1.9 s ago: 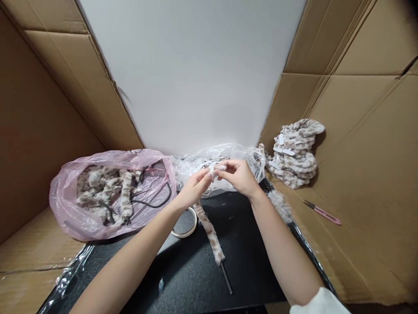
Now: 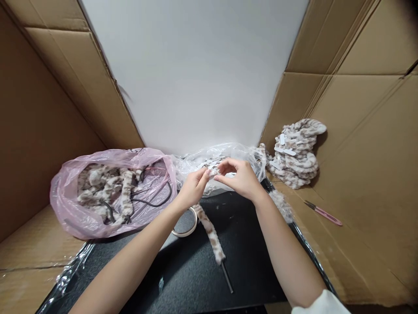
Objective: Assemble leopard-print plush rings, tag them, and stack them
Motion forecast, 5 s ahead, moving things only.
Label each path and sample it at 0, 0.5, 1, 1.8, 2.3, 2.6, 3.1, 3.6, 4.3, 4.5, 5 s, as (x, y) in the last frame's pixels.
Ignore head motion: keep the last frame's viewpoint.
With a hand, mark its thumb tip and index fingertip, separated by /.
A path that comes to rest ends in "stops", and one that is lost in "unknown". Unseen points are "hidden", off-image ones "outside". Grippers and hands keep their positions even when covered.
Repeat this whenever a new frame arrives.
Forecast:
left hand: (212, 171)/(206, 183) (213, 171)/(209, 185) (210, 169)/(206, 181) (210, 169)/(205, 182) (213, 171)/(205, 183) (213, 172)/(205, 183) (213, 171)/(207, 184) (213, 170)/(208, 184) (218, 177)/(209, 188) (219, 178)/(220, 186) (217, 173)/(211, 185)
right hand: (213, 179)/(216, 171) (212, 179)/(209, 179) (213, 181)/(210, 167) (235, 176)/(235, 179) (273, 188)/(273, 187) (274, 185)/(273, 184) (241, 168)/(240, 166) (214, 178)/(215, 177) (233, 160)/(233, 161) (226, 163)/(227, 163) (214, 168)/(214, 172)

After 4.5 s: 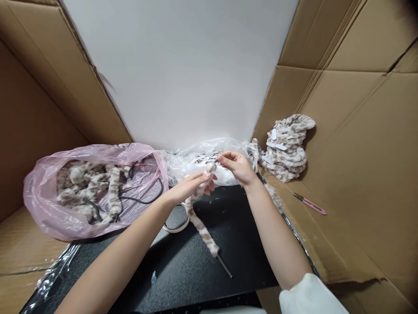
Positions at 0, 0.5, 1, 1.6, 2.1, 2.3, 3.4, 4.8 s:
leopard-print plush strip with black cord: (195, 219) (194, 216) (188, 218) (154, 179) (156, 173) (158, 171) (197, 212) (199, 209)
left hand: (212, 173)/(213, 182) (209, 168)/(203, 180) (169, 141)/(166, 160) (83, 138)/(78, 149) (79, 146)/(65, 156) (81, 146)/(64, 158) (191, 169)/(189, 177) (198, 169)/(196, 165)
right hand: (218, 158)/(219, 158) (206, 163)/(206, 168) (178, 181)/(182, 188) (183, 193)/(194, 201) (219, 182)/(229, 191) (224, 179)/(235, 188) (215, 189)/(213, 186) (196, 174)/(195, 175)

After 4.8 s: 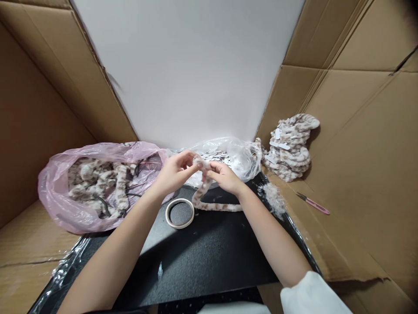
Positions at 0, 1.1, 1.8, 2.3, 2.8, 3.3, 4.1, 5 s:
leopard-print plush strip with black cord: (204, 206) (205, 208) (205, 208) (204, 208) (203, 208) (202, 208) (203, 208) (198, 232)
white hang tag: hidden hidden (223, 171) (222, 155) (214, 157) (206, 159) (212, 165) (230, 180)
left hand: (203, 167)/(201, 163) (207, 166)/(206, 173) (207, 168)/(207, 173) (209, 165)/(208, 176) (209, 166)/(209, 177) (205, 160)/(199, 170) (211, 167)/(212, 179) (224, 194)/(222, 205)
right hand: (201, 172)/(200, 172) (227, 174)/(223, 172) (224, 176)/(220, 166) (221, 156)/(220, 151) (212, 160)/(207, 153) (207, 165)/(200, 152) (210, 161)/(213, 163) (227, 184)/(227, 183)

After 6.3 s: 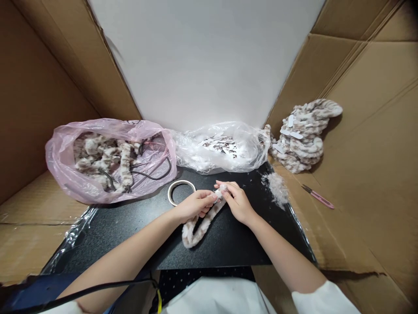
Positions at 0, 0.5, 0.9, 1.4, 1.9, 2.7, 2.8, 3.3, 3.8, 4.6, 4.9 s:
leopard-print plush strip with black cord: (189, 242) (191, 243) (192, 248) (199, 255) (199, 250) (201, 236) (201, 235) stops
roll of white tape: (182, 193) (182, 193) (182, 193) (182, 194) (212, 173) (216, 188) (214, 188) (214, 189) (214, 191) (208, 186) (209, 187)
left hand: (222, 195)/(214, 203) (219, 191)/(214, 205) (224, 200)/(216, 210) (223, 211)/(217, 216) (213, 199)/(222, 198) (213, 198)/(210, 207) (214, 199)/(211, 204) (216, 201)/(216, 204) (216, 198)/(209, 207) (211, 196)/(208, 203) (213, 195)/(208, 204)
right hand: (222, 190)/(213, 182) (216, 198)/(204, 193) (226, 185)/(219, 176) (195, 201)/(186, 197) (225, 176)/(222, 176) (224, 192)/(229, 185) (224, 193)/(229, 187) (224, 194)/(230, 186) (226, 191)/(233, 189) (228, 195)/(230, 187) (220, 193)/(223, 195)

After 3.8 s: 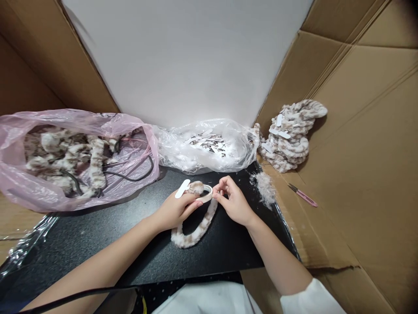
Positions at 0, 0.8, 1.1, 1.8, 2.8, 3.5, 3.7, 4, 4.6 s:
leopard-print plush strip with black cord: (184, 242) (181, 240) (182, 241) (181, 242) (172, 231) (173, 250) (175, 247) stops
roll of white tape: (199, 194) (193, 189) (194, 189) (194, 191) (189, 191) (183, 194) stops
white hang tag: (182, 188) (181, 183) (183, 185) (184, 186) hidden (214, 205) (209, 197) (214, 194) (213, 200)
short piece of white tape: hidden (206, 196) (205, 196) (203, 195) (234, 175) (241, 155) (225, 170) (228, 172) (217, 178)
left hand: (201, 201)/(195, 210) (197, 199)/(193, 206) (199, 198)/(193, 207) (199, 198)/(196, 206) (188, 192)/(179, 204) (201, 209)/(182, 216) (204, 198)/(192, 208) (204, 194)/(200, 194) (202, 195)/(191, 200)
right hand: (212, 194)/(220, 191) (214, 199)/(216, 189) (206, 196)/(209, 198) (201, 198)/(200, 196) (228, 182)/(230, 168) (208, 199)/(239, 158) (204, 200)/(233, 163) (205, 195)/(234, 165) (204, 204)/(224, 166)

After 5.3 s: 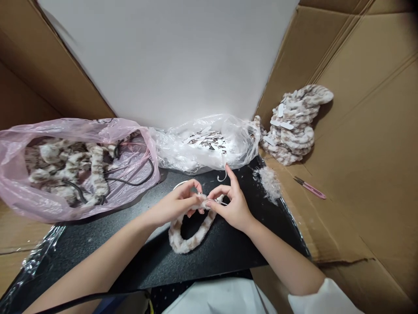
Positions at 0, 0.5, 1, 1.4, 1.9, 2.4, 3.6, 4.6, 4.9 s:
leopard-print plush strip with black cord: (180, 247) (175, 231) (174, 226) (175, 228) (177, 229) (178, 229) (223, 215) (218, 212) (210, 210)
white hang tag: (217, 202) (214, 195) (217, 188) (212, 189) (212, 188) hidden (231, 220) (212, 191) (213, 188)
short piece of white tape: (222, 177) (225, 174) (219, 190) (217, 215) (218, 215) (209, 210) hidden (224, 221) hidden
left hand: (208, 197)/(202, 195) (214, 196)/(205, 195) (211, 187)/(202, 186) (213, 190)/(207, 190) (217, 189)/(213, 189) (215, 186)/(209, 193) (214, 217)/(223, 221) (214, 209)/(213, 212) (212, 199)/(204, 201)
right hand: (206, 203)/(225, 164) (210, 197)/(229, 162) (222, 192)/(223, 195) (209, 193)/(213, 196) (212, 191)/(215, 200) (207, 196)/(214, 204) (207, 209)/(209, 232) (209, 198)/(217, 185) (209, 197)/(219, 186)

